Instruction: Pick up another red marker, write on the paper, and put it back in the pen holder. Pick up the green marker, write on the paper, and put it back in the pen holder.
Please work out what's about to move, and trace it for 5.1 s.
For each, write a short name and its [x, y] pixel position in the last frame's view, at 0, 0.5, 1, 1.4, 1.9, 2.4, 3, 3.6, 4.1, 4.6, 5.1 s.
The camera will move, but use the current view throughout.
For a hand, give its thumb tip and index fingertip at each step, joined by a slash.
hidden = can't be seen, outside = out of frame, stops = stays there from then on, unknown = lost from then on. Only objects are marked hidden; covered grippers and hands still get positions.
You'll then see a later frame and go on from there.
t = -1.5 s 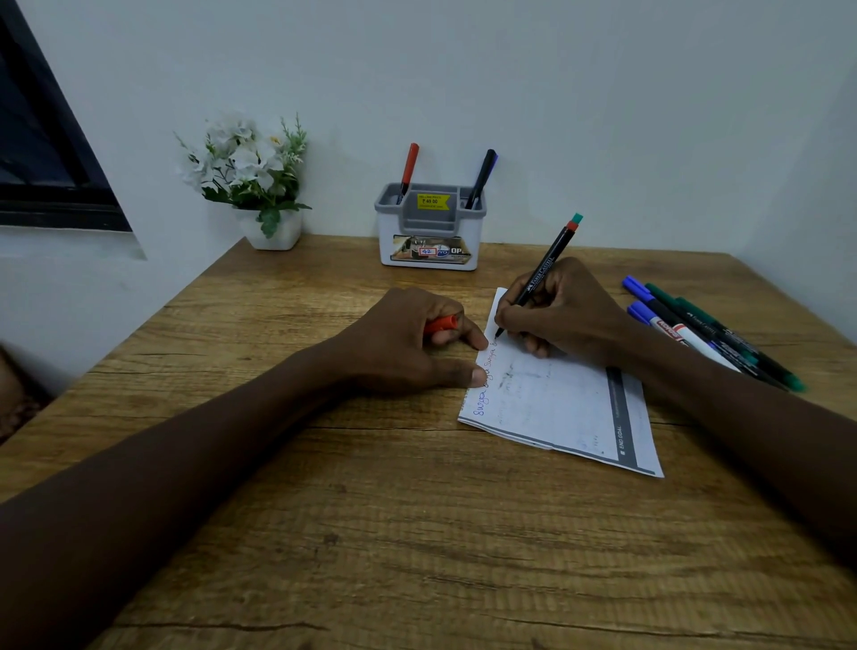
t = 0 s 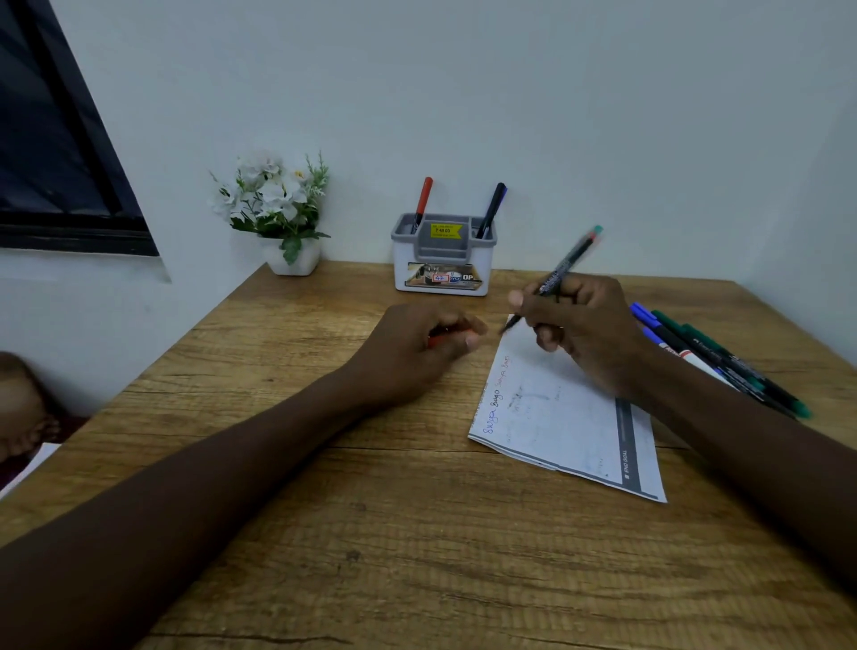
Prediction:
red marker with black barrel: [554, 277] [535, 305] [485, 328] [491, 323] [470, 186] [422, 206] [418, 224] stops
red marker cap: [441, 339] [448, 326] [427, 319] [440, 307] [491, 144] [435, 176] [427, 199] stops
green marker with black barrel: [750, 374] [750, 374] [750, 374] [750, 374] hidden hidden hidden hidden [767, 379] [723, 331] [574, 306]
green marker cap: [702, 339] [702, 339] [702, 339] [702, 339] hidden hidden hidden hidden [687, 327] [631, 291] [481, 310]
left hand: [474, 335]/[484, 328] [470, 325]/[477, 315] [466, 327]/[464, 310] [467, 312]/[456, 274] [495, 378]/[504, 344] [490, 376]/[504, 355] [494, 376]/[506, 355] [495, 382]/[507, 352] [499, 380]/[509, 350] [503, 380]/[500, 352] [463, 304]/[467, 317]
right hand: [520, 291]/[520, 301] [542, 292]/[536, 296] [500, 334]/[499, 338] [491, 322]/[472, 312] [464, 201]/[502, 116] [425, 203]/[441, 161] [477, 233]/[469, 214] [671, 303]/[667, 300] [697, 334]/[719, 329] [631, 297]/[625, 307] [522, 285]/[499, 298]

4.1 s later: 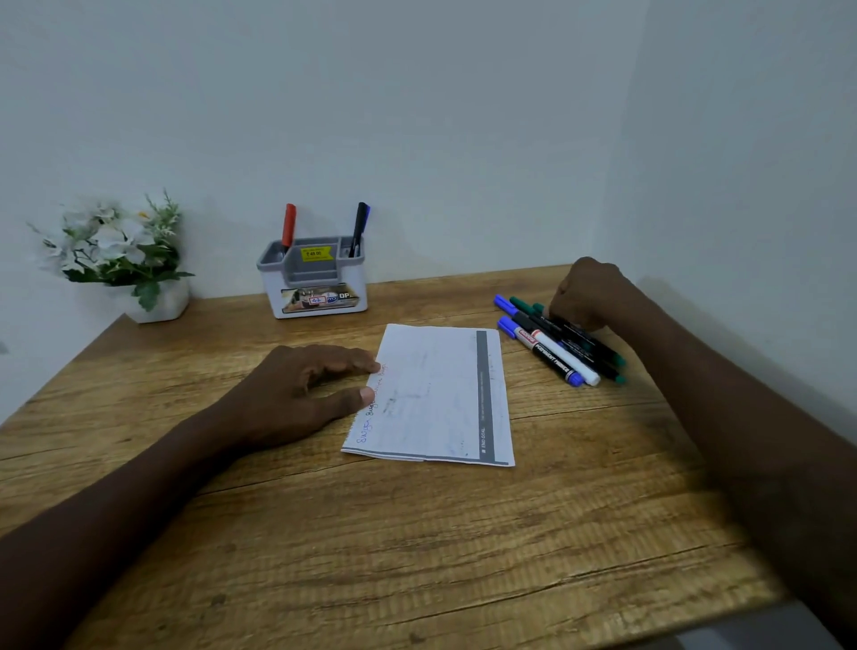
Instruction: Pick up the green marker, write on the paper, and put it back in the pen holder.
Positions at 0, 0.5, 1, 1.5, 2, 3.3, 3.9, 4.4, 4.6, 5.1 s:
green marker with black barrel: [589, 343] [529, 312] [387, 314] [402, 309] [440, 305] [389, 309] [388, 307] stops
green marker cap: [540, 310] [475, 287] [327, 328] [345, 348] [327, 355] [320, 356] stops
left hand: [371, 390]/[381, 359] [370, 389]/[370, 363] [324, 324]/[333, 335] [345, 344]/[341, 382] [332, 328]/[323, 383] [367, 402]/[351, 378] [367, 402]/[346, 380] [369, 403]/[338, 384] [367, 402]/[343, 382] [366, 405]/[332, 385]
right hand: [549, 314]/[566, 306] [482, 292]/[481, 301] [372, 298]/[359, 312] [355, 305]/[368, 362] [401, 314]/[401, 333] [378, 344]/[384, 355] [379, 340]/[385, 351] stops

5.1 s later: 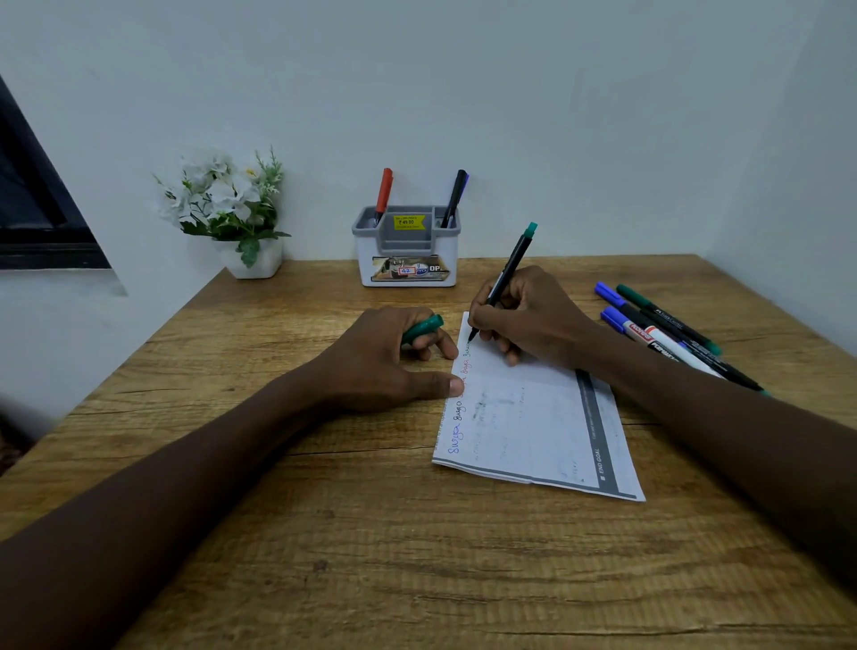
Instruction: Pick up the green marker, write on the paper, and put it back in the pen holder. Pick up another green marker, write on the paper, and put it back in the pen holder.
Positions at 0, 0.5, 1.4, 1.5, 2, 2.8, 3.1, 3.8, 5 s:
green marker with black barrel: [505, 279] [513, 278] [453, 325] [455, 321] [481, 255] [437, 172] [425, 201] [428, 208] [428, 208]
green marker cap: [423, 327] [397, 317] [400, 331] [400, 328] [462, 224] [453, 133] [431, 178] [436, 183] [436, 183]
green marker with black barrel: [671, 320] [671, 320] [671, 320] [671, 320] hidden hidden hidden hidden [662, 301]
green marker cap: [633, 295] [633, 295] [633, 295] [633, 295] hidden hidden hidden hidden [619, 271]
left hand: [460, 386]/[425, 361] [429, 298]/[436, 337] [434, 330]/[439, 317] [437, 330]/[440, 315] [433, 318]/[423, 280] [466, 379]/[467, 343] [465, 378]/[467, 343] [468, 372]/[468, 337] [466, 370]/[471, 340]
right hand: [477, 313]/[480, 324] [464, 294]/[480, 293] [465, 325]/[468, 328] [461, 318]/[461, 324] [486, 251]/[480, 213] [433, 166]/[455, 113] [442, 175]/[438, 165] [547, 267]/[547, 265] [631, 286]/[644, 294]

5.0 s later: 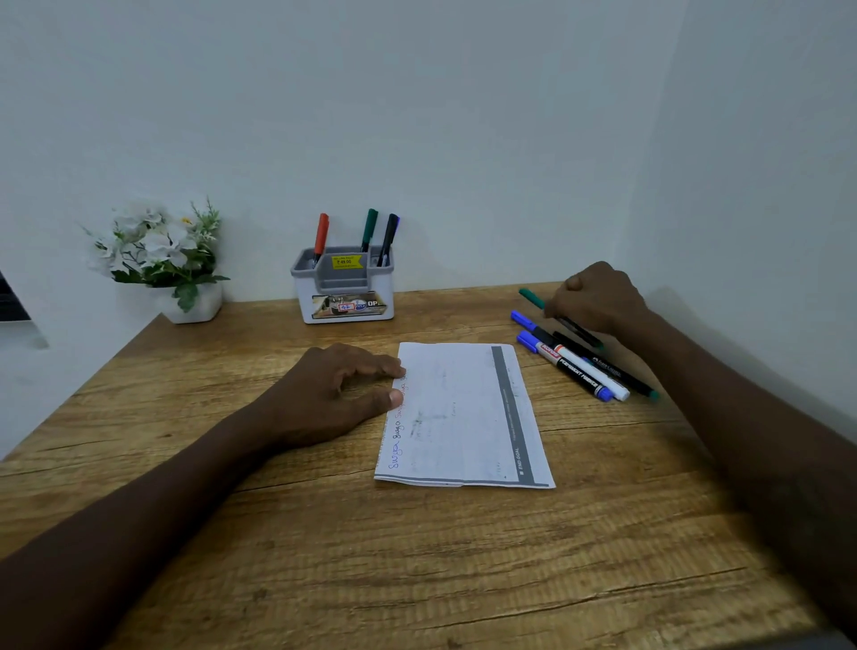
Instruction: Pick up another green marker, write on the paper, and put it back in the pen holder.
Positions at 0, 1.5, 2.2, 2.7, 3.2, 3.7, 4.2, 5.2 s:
green marker with black barrel: [566, 322] [426, 324] [434, 308] [426, 300] stops
green marker cap: [533, 298] [380, 358] [345, 344] [354, 361] stops
left hand: [400, 396]/[406, 368] [382, 354]/[374, 390] [365, 342]/[364, 375] [399, 404]/[372, 389] [404, 401]/[388, 383] [406, 403]/[397, 379] [403, 404]/[368, 384] [402, 403]/[363, 383]
right hand: [545, 310]/[556, 316] [399, 334]/[389, 351] [426, 306]/[409, 315] [412, 337]/[417, 348] [404, 344]/[410, 352] [405, 342]/[412, 351] [407, 340]/[414, 349] [411, 337]/[416, 346]

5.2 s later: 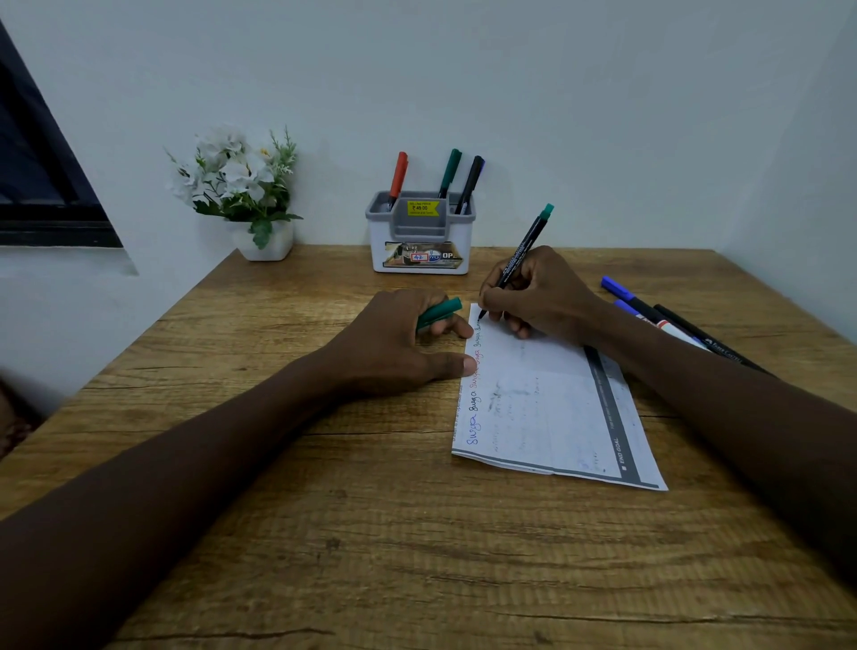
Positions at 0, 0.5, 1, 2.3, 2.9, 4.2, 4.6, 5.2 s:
green marker with black barrel: [520, 256] [523, 253] [523, 254] [526, 250] [537, 240] [457, 300] [487, 299] [514, 177]
green marker cap: [441, 311] [441, 311] [441, 311] [441, 310] [437, 310] [411, 305] [427, 297] [536, 133]
left hand: [480, 365]/[440, 339] [479, 365]/[440, 338] [480, 365]/[441, 340] [479, 365]/[439, 341] [476, 318]/[455, 339] [437, 299]/[439, 319] [442, 298]/[430, 266] [470, 350]/[473, 322]
right hand: [490, 295]/[494, 305] [490, 292]/[493, 302] [490, 291]/[495, 301] [493, 290]/[496, 299] [497, 273]/[501, 273] [465, 294]/[465, 307] [470, 297]/[456, 292] [509, 182]/[552, 104]

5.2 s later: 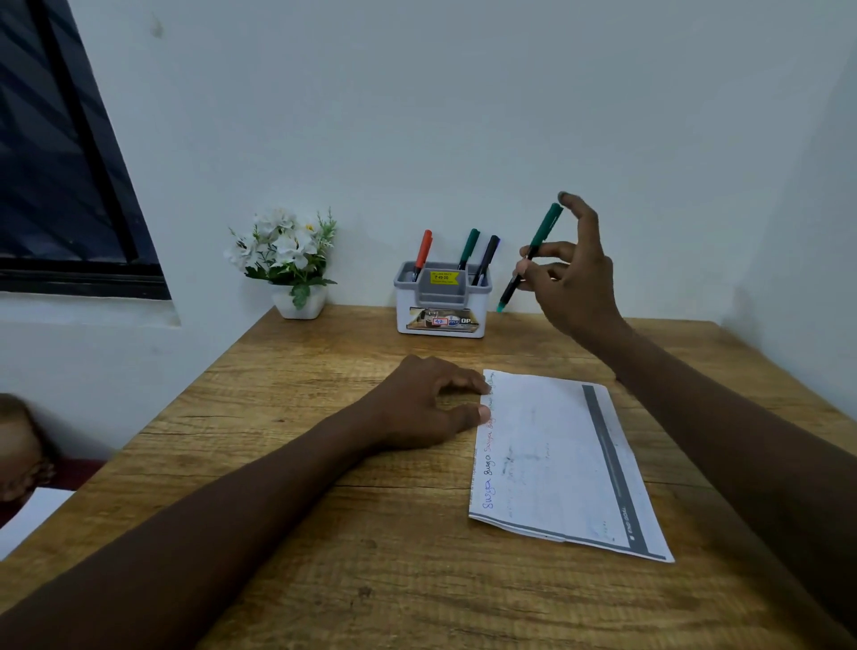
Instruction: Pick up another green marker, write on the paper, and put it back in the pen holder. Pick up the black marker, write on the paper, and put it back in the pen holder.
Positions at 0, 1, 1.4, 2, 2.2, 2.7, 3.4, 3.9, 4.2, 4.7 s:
green marker with black barrel: [528, 260] [471, 244] [465, 269] stops
green marker cap: [546, 225] [485, 219] [475, 252] stops
black marker with teal end: hidden hidden hidden hidden hidden [752, 433] [706, 398] [548, 395] [537, 394] [554, 366]
black marker cap: hidden hidden hidden hidden hidden [704, 401] [668, 359] [493, 370] [480, 377] [475, 380]
left hand: [488, 412]/[490, 385] [487, 409]/[489, 382] [487, 409]/[489, 382] [484, 392]/[492, 374] [485, 396]/[496, 376] [489, 419]/[507, 397] [495, 407]/[495, 376] [492, 380]/[493, 332] [469, 367]/[478, 348] [489, 352]/[489, 378]
right hand: [523, 263]/[559, 202] [477, 240]/[493, 206] [491, 250]/[493, 237] [546, 333]/[548, 330] [593, 348]/[596, 348] [655, 372]/[675, 379] [652, 338]/[652, 342] [484, 351]/[478, 362] [478, 366]/[470, 369] [525, 303]/[519, 370]

